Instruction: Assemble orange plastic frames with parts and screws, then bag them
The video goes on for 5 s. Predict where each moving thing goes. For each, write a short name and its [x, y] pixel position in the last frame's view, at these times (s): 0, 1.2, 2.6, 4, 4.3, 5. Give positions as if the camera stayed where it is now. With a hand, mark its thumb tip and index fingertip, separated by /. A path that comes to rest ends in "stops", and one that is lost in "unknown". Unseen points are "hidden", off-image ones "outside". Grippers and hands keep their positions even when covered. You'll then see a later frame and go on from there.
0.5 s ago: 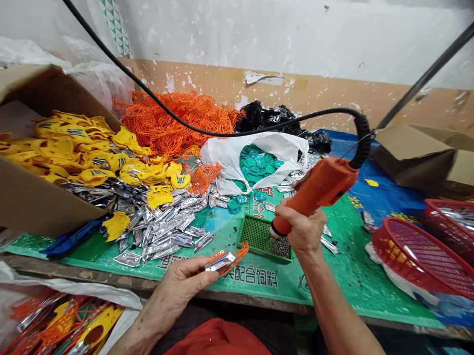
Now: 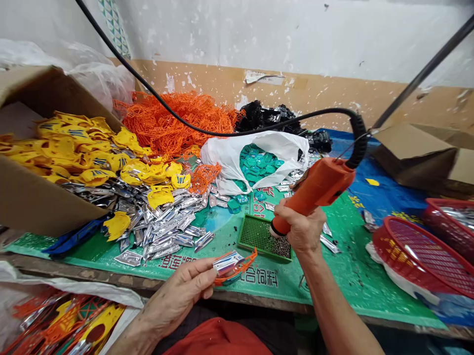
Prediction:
orange electric screwdriver: [315, 191] [296, 228] [303, 241] hidden [338, 152] [338, 152]
orange plastic toy car frame with teal and silver parts: [233, 268] [233, 281] [229, 284] [202, 289] [199, 272] [186, 266]
left hand: [220, 269]/[231, 260] [232, 275]/[239, 282] [231, 277]/[239, 282] [195, 266]/[199, 244] [185, 267]/[186, 249] [171, 239]/[179, 241]
right hand: [276, 206]/[282, 206] [258, 247]/[274, 201] [240, 260]/[249, 236] unknown

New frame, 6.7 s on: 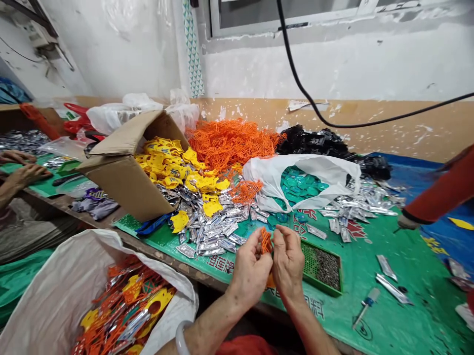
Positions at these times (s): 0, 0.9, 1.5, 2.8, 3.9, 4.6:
orange plastic toy car frame with teal and silver parts: [266, 254] [237, 279] [260, 315] [268, 301] outside outside
yellow plastic hood piece with blue marking: [271, 279] [267, 273] [278, 295] [313, 326] [281, 306] [276, 310]
left hand: [270, 255]/[273, 231] [242, 261]/[239, 244] [274, 303]/[270, 279] [289, 340]/[321, 319] [282, 314]/[289, 332] [278, 302]/[279, 321]
right hand: [279, 232]/[276, 229] [275, 290]/[265, 283] [292, 309]/[287, 303] outside/[312, 293] [290, 312]/[280, 280] [280, 312]/[270, 283]

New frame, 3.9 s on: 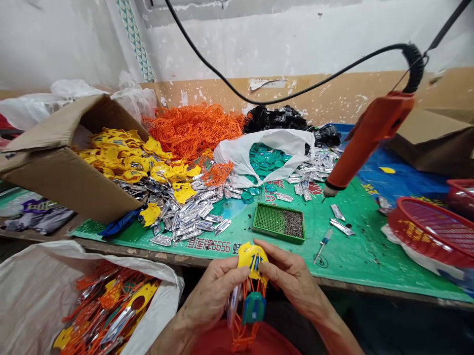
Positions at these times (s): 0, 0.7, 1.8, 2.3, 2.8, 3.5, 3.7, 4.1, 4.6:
orange electric screwdriver: [366, 141] [366, 141] [366, 141] [366, 141] [366, 141] [331, 132] [319, 156] [320, 166] [320, 169]
orange plastic toy car frame with teal and silver parts: [249, 306] [243, 308] [255, 252] [269, 156] [230, 274] [249, 275] stops
yellow plastic hood piece with blue marking: [253, 261] [250, 267] [247, 211] [259, 92] [233, 237] [255, 249] stops
left hand: [252, 266]/[260, 279] [250, 259]/[254, 275] [251, 209]/[255, 210] [269, 117]/[268, 136] [240, 238]/[241, 246] [262, 246]/[264, 258] stops
right hand: [260, 264]/[251, 242] [253, 267]/[245, 248] [264, 258]/[253, 254] [226, 249]/[181, 267] [357, 193]/[337, 187] [303, 158]/[307, 144] [291, 179]/[295, 174] [290, 184]/[295, 186] [289, 187]/[294, 187]

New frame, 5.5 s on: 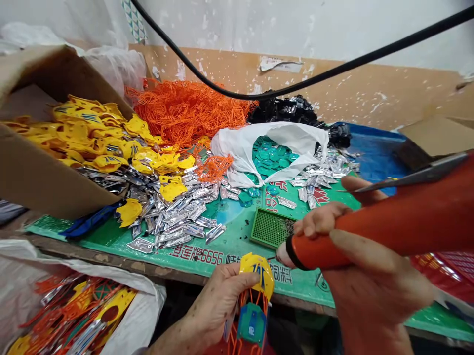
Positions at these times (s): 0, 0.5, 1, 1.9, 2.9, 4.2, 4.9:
orange electric screwdriver: hidden hidden hidden [403, 194] [369, 198] hidden hidden
yellow plastic hood piece with blue marking: [257, 273] [254, 274] [254, 276] [253, 270] [253, 271] [247, 265] [246, 266]
left hand: [268, 276]/[267, 284] [263, 276]/[264, 283] [263, 278]/[265, 286] [258, 270]/[262, 279] [261, 273]/[261, 279] [256, 267]/[255, 273] [250, 266]/[253, 269]
right hand: [333, 228]/[353, 193] [303, 239]/[327, 195] [296, 247]/[319, 206] [316, 206]/[328, 205] [301, 209]/[308, 211] [327, 259]/[342, 207] [344, 255]/[352, 207]

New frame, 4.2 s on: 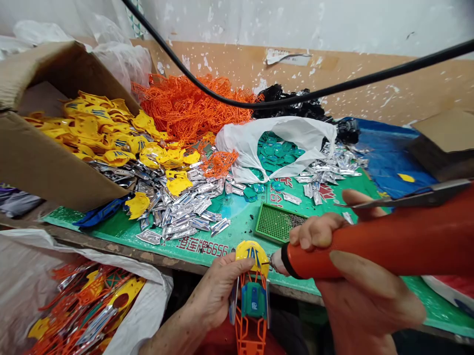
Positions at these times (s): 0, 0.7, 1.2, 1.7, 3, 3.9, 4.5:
orange electric screwdriver: [389, 242] [395, 239] [393, 238] [392, 238] [391, 242] [393, 263] [404, 271]
left hand: [261, 259]/[259, 265] [255, 258]/[257, 261] [253, 259]/[257, 261] [250, 258]/[258, 262] [249, 257]/[259, 260] [259, 260]/[257, 265] [259, 264]/[258, 269]
right hand: [334, 248]/[350, 198] [352, 245]/[361, 199] [356, 244]/[363, 215] [359, 242]/[365, 207] [373, 243]/[370, 200] [326, 260]/[354, 215] [313, 267]/[340, 230]

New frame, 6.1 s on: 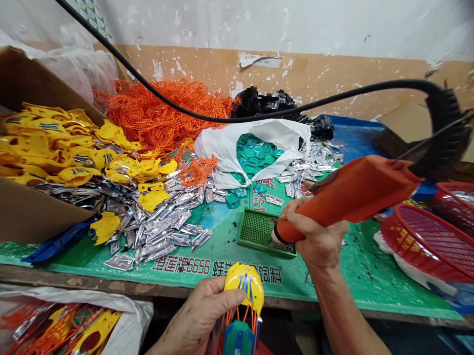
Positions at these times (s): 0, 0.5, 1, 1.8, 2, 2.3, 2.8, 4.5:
orange electric screwdriver: [344, 197] [343, 199] [340, 196] [360, 239] [361, 242] [359, 247] [357, 253] hidden
orange plastic toy car frame with teal and silver parts: [238, 335] [241, 334] [238, 329] [240, 334] [241, 333] [241, 334] [241, 332] [155, 353]
yellow plastic hood piece with blue marking: [244, 286] [248, 283] [249, 280] [248, 282] [248, 282] [253, 288] [252, 287] [177, 289]
left hand: [250, 291]/[256, 293] [243, 281]/[254, 285] [242, 280]/[248, 280] [242, 283]/[247, 281] [243, 284]/[247, 281] [241, 285]/[247, 282] [240, 282]/[246, 280] [150, 331]/[172, 322]
right hand: [288, 210]/[296, 213] [288, 210]/[300, 207] [289, 209]/[301, 208] [285, 259]/[303, 201] [286, 261]/[303, 205] [293, 265]/[311, 230] [298, 271]/[306, 209] [178, 295]/[179, 275]

